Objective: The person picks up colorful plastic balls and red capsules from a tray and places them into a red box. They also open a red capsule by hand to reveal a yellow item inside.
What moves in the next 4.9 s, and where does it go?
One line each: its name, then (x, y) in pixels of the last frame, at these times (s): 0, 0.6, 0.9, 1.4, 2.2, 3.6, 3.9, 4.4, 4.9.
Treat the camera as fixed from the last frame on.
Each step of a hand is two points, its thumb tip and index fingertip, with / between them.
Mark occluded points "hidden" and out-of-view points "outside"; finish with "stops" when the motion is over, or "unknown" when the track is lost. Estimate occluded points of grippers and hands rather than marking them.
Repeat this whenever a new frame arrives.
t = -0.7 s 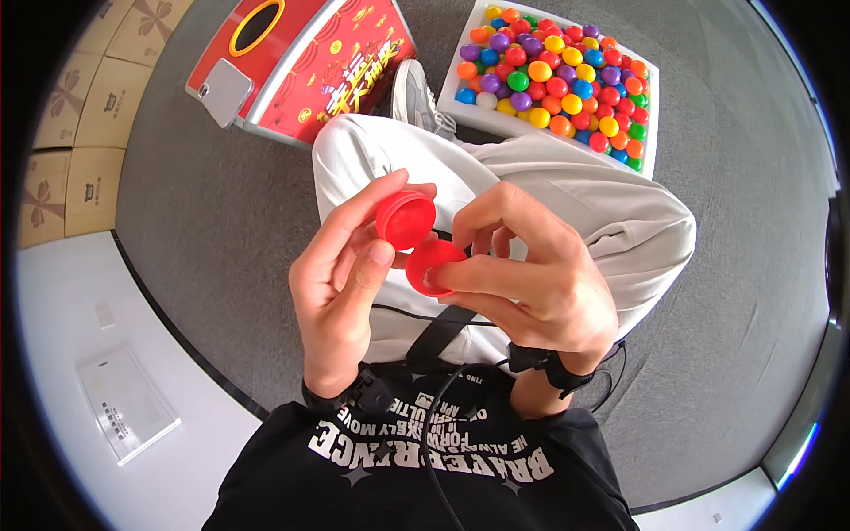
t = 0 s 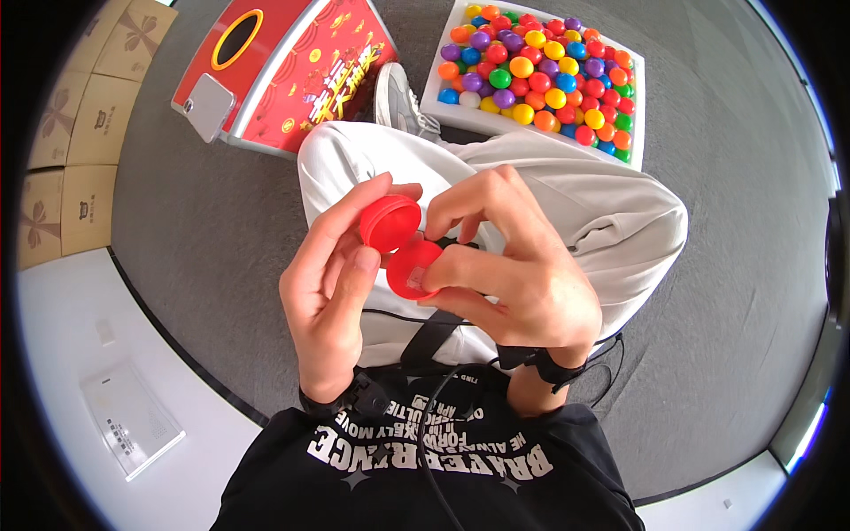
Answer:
red plastic capsule ball: (402, 246) (401, 244) (404, 245) (431, 264) (233, 43) hidden hidden hidden hidden
red plastic capsule ball: (586, 135) (586, 135) (586, 135) (586, 135) (586, 135) (583, 135) (584, 134) (513, 169) (410, 186)
left hand: (372, 243)/(377, 177) (371, 242)/(378, 174) (381, 248)/(386, 174) (436, 284)/(444, 230) (241, 38)/(238, 24) (489, 162)/(499, 142) (468, 178)/(485, 161) (489, 185)/(490, 156) (399, 188)/(417, 160)
right hand: (435, 297)/(437, 278) (432, 304)/(440, 281) (432, 306)/(449, 285) (432, 312)/(445, 215) (497, 222)/(502, 199) (572, 142)/(579, 129) (577, 143)/(580, 130) (508, 200)/(516, 154) (414, 221)/(436, 164)

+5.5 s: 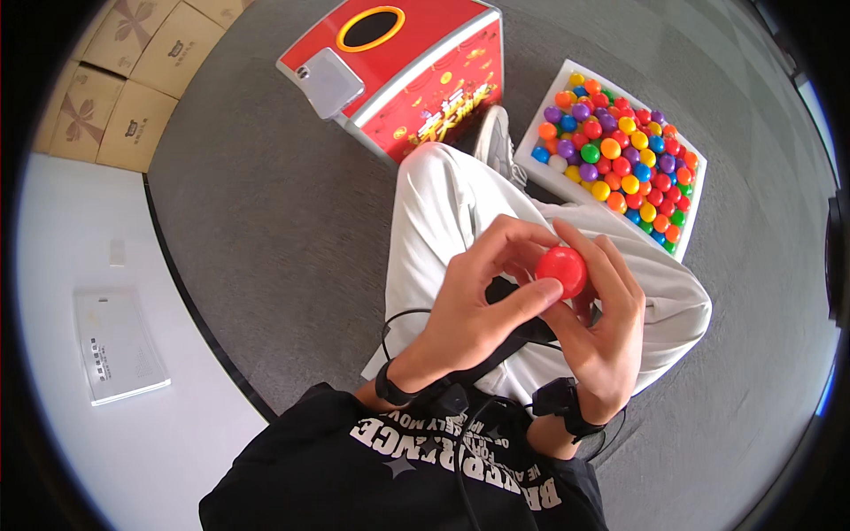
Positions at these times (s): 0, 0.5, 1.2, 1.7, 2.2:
red plastic capsule ball: (562, 272) (576, 269) (566, 271) (585, 298) (548, 305)
left hand: (556, 286)/(552, 239) (535, 279)/(535, 215) (525, 269)/(530, 212) (559, 309)/(570, 250) (535, 281)/(554, 257)
right hand: (546, 301)/(566, 227) (559, 301)/(594, 225) (576, 288)/(591, 277) (573, 285)/(583, 282) (552, 284)/(580, 268)

